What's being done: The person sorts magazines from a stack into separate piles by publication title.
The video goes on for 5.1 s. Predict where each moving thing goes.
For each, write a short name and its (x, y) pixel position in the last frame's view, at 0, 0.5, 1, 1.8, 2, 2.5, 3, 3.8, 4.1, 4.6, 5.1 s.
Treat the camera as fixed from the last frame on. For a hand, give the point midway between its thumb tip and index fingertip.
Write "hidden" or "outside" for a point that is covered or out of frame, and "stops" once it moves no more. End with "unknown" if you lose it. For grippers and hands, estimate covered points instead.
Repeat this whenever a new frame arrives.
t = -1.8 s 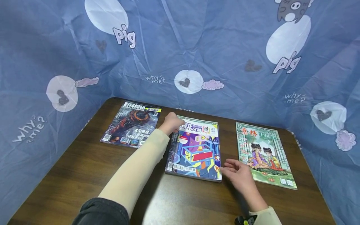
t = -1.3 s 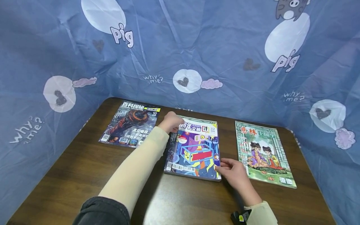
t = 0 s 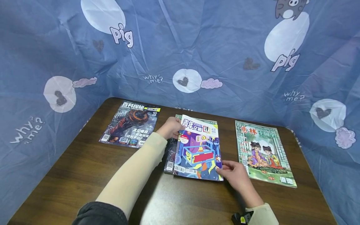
purple cartoon-cover magazine: (199, 148) (201, 148) (202, 149) (192, 152) (188, 153) (178, 158) (169, 163) (153, 173) (147, 177) (140, 181) (135, 185)
left hand: (183, 127) (184, 126) (184, 126) (175, 128) (172, 129) (163, 133) (155, 137) (140, 145) (135, 149) (129, 154) (124, 159)
right hand: (216, 163) (217, 165) (217, 165) (205, 169) (202, 170) (193, 176) (187, 183) (173, 192) (165, 196) (159, 200) (152, 205)

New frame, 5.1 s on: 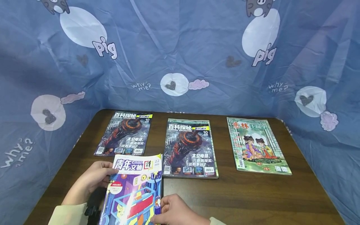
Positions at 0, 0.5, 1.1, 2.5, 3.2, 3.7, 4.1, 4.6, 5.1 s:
left hand: (120, 169) (119, 171) (117, 172) (115, 173) (113, 174) (113, 174) (109, 174) (112, 163) (125, 154)

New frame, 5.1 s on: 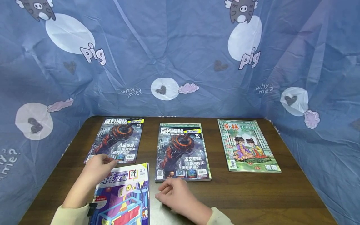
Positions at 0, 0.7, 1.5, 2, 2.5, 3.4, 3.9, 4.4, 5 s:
left hand: (116, 160) (137, 148) (151, 145) (153, 147) (153, 146) (158, 149) stops
right hand: (157, 190) (174, 164) (194, 149) (200, 148) (202, 147) stops

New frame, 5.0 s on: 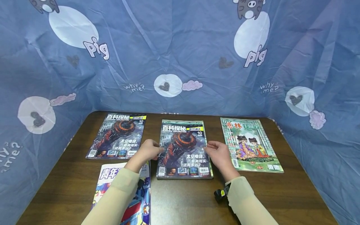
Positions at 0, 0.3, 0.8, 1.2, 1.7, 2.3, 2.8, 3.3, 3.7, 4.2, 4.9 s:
dark sci-fi cover magazine: (183, 149) (184, 149) (183, 150) (182, 150) (182, 149) (181, 149) (181, 148) (181, 147) (181, 144) (175, 142) (158, 140)
left hand: (161, 145) (161, 146) (161, 145) (160, 146) (160, 146) (161, 145) (161, 144) (160, 143) (159, 141) (153, 139) (137, 138)
right hand: (203, 143) (203, 143) (203, 142) (203, 143) (202, 142) (202, 143) (202, 143) (201, 143) (200, 143) (194, 143) (178, 140)

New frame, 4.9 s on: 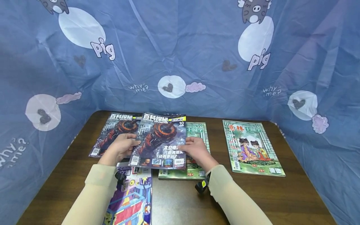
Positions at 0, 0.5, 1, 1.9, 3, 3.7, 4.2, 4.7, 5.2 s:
dark sci-fi cover magazine: (161, 141) (151, 139) (145, 138) (138, 135) (132, 134) (130, 135) stops
left hand: (140, 138) (133, 138) (127, 138) (122, 136) (113, 135) (110, 135) (112, 133) (133, 125) (151, 128)
right hand: (180, 141) (171, 139) (165, 137) (158, 137) (152, 136) (150, 139) (150, 138) (158, 129) (175, 127)

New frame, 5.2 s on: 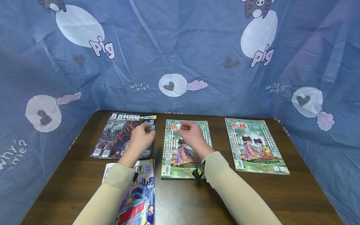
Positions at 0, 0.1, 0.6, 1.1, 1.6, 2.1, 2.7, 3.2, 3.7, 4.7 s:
left hand: (152, 127) (155, 129) (161, 136) (162, 141) (163, 140) (165, 142) (165, 145) (167, 143) (168, 144) (169, 137)
right hand: (177, 126) (182, 127) (199, 133) (206, 138) (211, 141) stops

